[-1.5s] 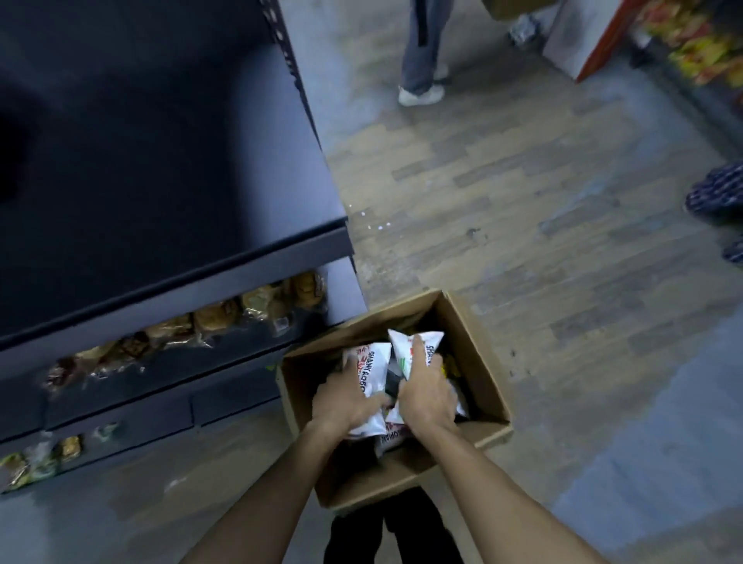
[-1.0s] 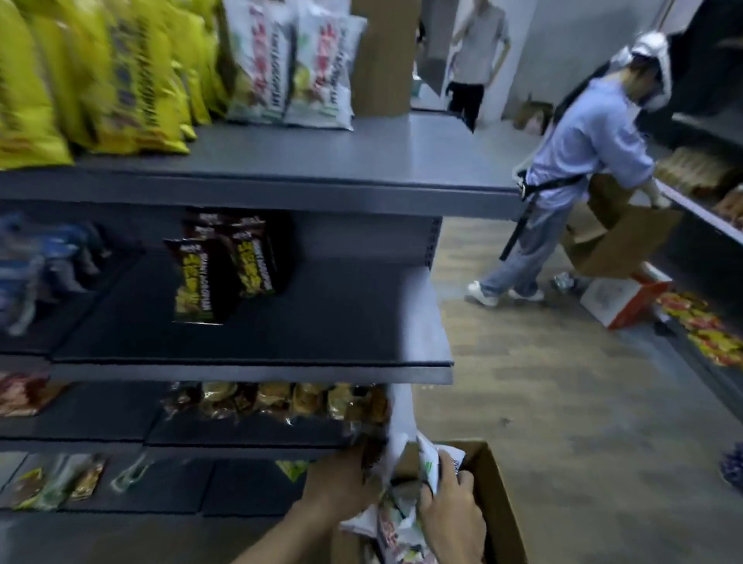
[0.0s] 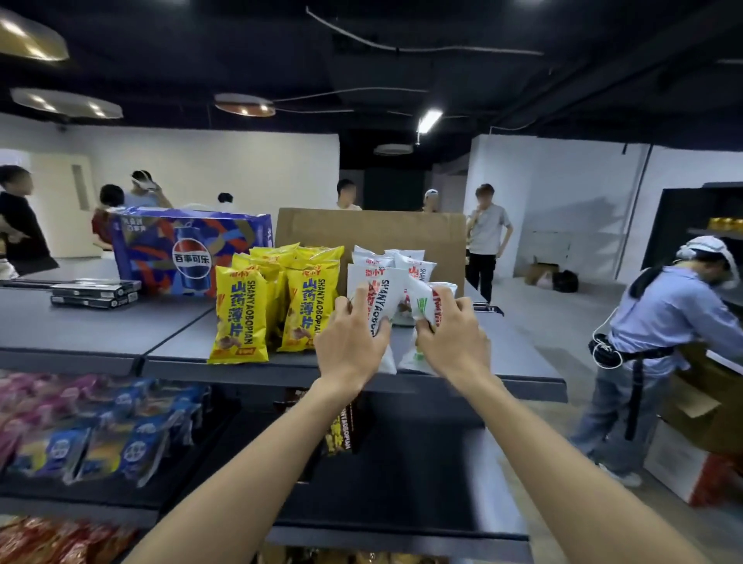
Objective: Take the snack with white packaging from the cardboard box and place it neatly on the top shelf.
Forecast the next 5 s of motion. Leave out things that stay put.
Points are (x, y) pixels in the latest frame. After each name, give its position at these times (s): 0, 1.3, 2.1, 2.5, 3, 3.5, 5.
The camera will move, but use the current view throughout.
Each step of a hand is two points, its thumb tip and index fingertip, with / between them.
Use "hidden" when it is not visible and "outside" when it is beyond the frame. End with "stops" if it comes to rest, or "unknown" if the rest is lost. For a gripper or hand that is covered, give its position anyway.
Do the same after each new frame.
white snack bag: (375, 308) (367, 295) (366, 298) (366, 298) (366, 298) hidden hidden
white snack bag: (427, 316) (410, 293) (412, 298) (412, 298) (412, 298) hidden hidden
left hand: (385, 315)/(364, 285) (380, 337)/(362, 295) (363, 351)/(359, 335) (472, 448)/(474, 431) outside outside outside
right hand: (422, 316)/(434, 291) (397, 331)/(415, 294) (402, 351)/(415, 329) (497, 430)/(506, 421) outside outside outside

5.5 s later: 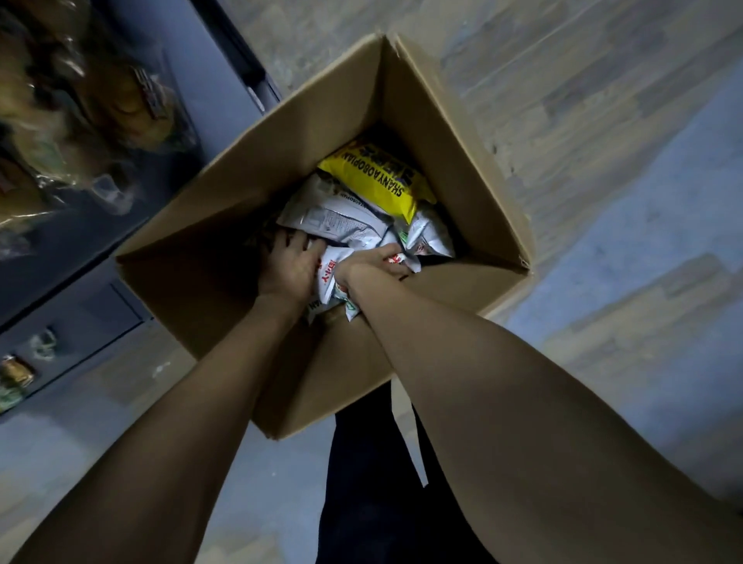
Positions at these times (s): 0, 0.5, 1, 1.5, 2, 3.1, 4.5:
white snack bag: (327, 267) (321, 261) (288, 236) (306, 227) (318, 234) outside hidden
white snack bag: (367, 288) (368, 291) (375, 186) (374, 178) (359, 184) outside hidden
left hand: (314, 270)/(313, 259) (296, 282)/(299, 256) (306, 239)/(255, 227) (337, 219)/(270, 225) (337, 252)/(281, 231) outside unknown

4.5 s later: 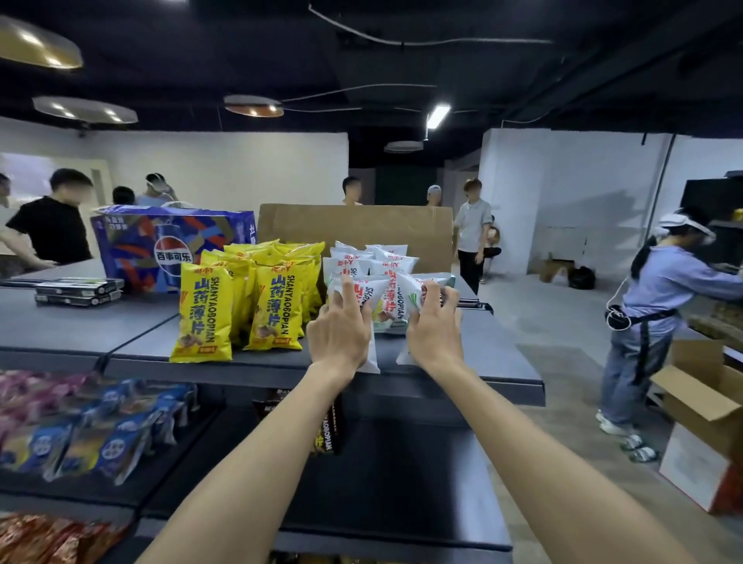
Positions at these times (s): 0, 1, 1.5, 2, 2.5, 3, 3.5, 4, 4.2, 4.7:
white snack bag: (361, 312) (348, 282) (345, 291) (344, 291) (344, 296) (339, 302) (339, 302) (339, 302) (339, 302) hidden
white snack bag: (420, 308) (399, 283) (393, 292) (392, 292) (390, 298) (389, 304) (389, 304) (389, 304) (389, 304) hidden
left hand: (369, 299)/(345, 278) (355, 274)/(335, 259) (351, 289)/(331, 273) (353, 296)/(328, 270) (339, 334)/(330, 297) (349, 351)/(336, 322) (338, 447)/(330, 432) outside outside outside
right hand: (417, 309)/(422, 291) (383, 287)/(398, 260) (377, 301)/(392, 269) (370, 310)/(387, 274) (379, 324)/(386, 284) (393, 346)/(399, 322) (398, 439)/(407, 422) outside outside outside

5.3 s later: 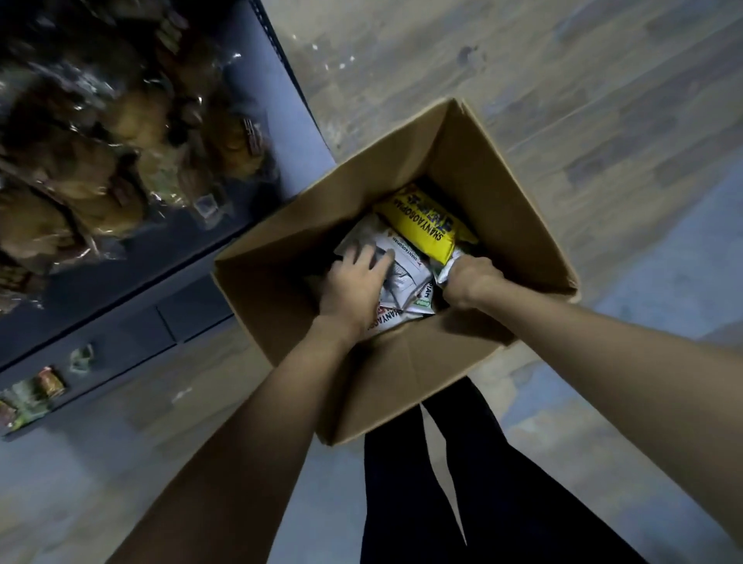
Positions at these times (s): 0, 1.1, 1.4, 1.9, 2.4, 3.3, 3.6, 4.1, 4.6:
white snack bag: (389, 258) (359, 302) (351, 305) (356, 296) (343, 287) (337, 278) (347, 285) (313, 318) outside
white snack bag: (450, 267) (410, 255) (406, 256) (385, 248) (395, 253) (407, 259) (394, 254) (392, 248) (215, 333)
left hand: (364, 300)/(385, 254) (343, 302)/(333, 292) (348, 297)/(340, 285) (370, 313)/(344, 300) (348, 301)/(319, 287) (357, 278)/(312, 265) (362, 278)/(319, 273) (332, 309)/(256, 288) outside
right hand: (452, 290)/(466, 270) (436, 214)/(434, 190) (419, 215)/(441, 213) (390, 263)/(380, 214) (403, 275)/(393, 230) (401, 269)/(389, 232) (402, 275)/(394, 234) (383, 285)/(389, 201) (157, 440)/(118, 272)

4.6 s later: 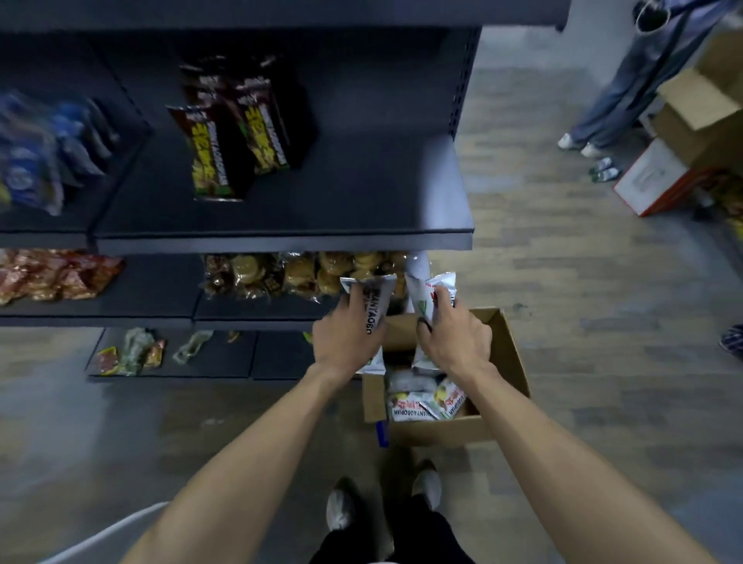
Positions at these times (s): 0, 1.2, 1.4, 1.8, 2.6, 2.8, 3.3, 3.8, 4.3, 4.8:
white snack bag: (371, 316) outside outside outside outside stops
white snack bag: (431, 312) outside outside outside outside stops
left hand: (383, 313)/(358, 286) outside outside outside outside outside (432, 236)/(419, 236) (432, 358)/(421, 359) (417, 379)/(411, 369) (429, 369)/(424, 350)
right hand: (422, 319)/(439, 289) outside outside outside outside outside (489, 240)/(497, 238) (490, 352)/(494, 348) (453, 381)/(464, 372) (441, 384)/(460, 373)

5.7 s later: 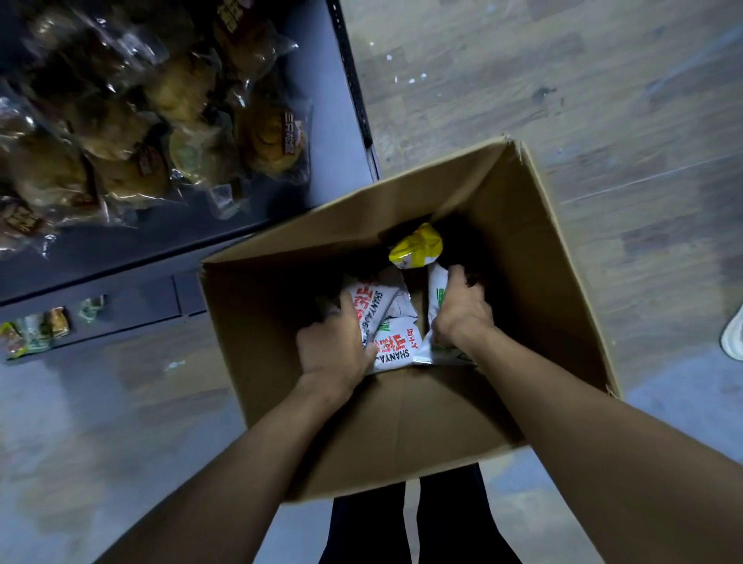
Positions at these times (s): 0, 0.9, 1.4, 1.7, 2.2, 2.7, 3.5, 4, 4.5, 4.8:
white snack bag: (365, 309) (361, 315) (365, 315) (351, 330) (150, 462) hidden hidden hidden hidden hidden
white snack bag: (443, 308) (444, 303) (444, 300) (467, 315) (395, 393) hidden hidden hidden hidden hidden
left hand: (374, 333)/(346, 297) (387, 333)/(355, 289) (378, 330)/(354, 293) (370, 355)/(332, 288) (196, 487)/(61, 359) unknown

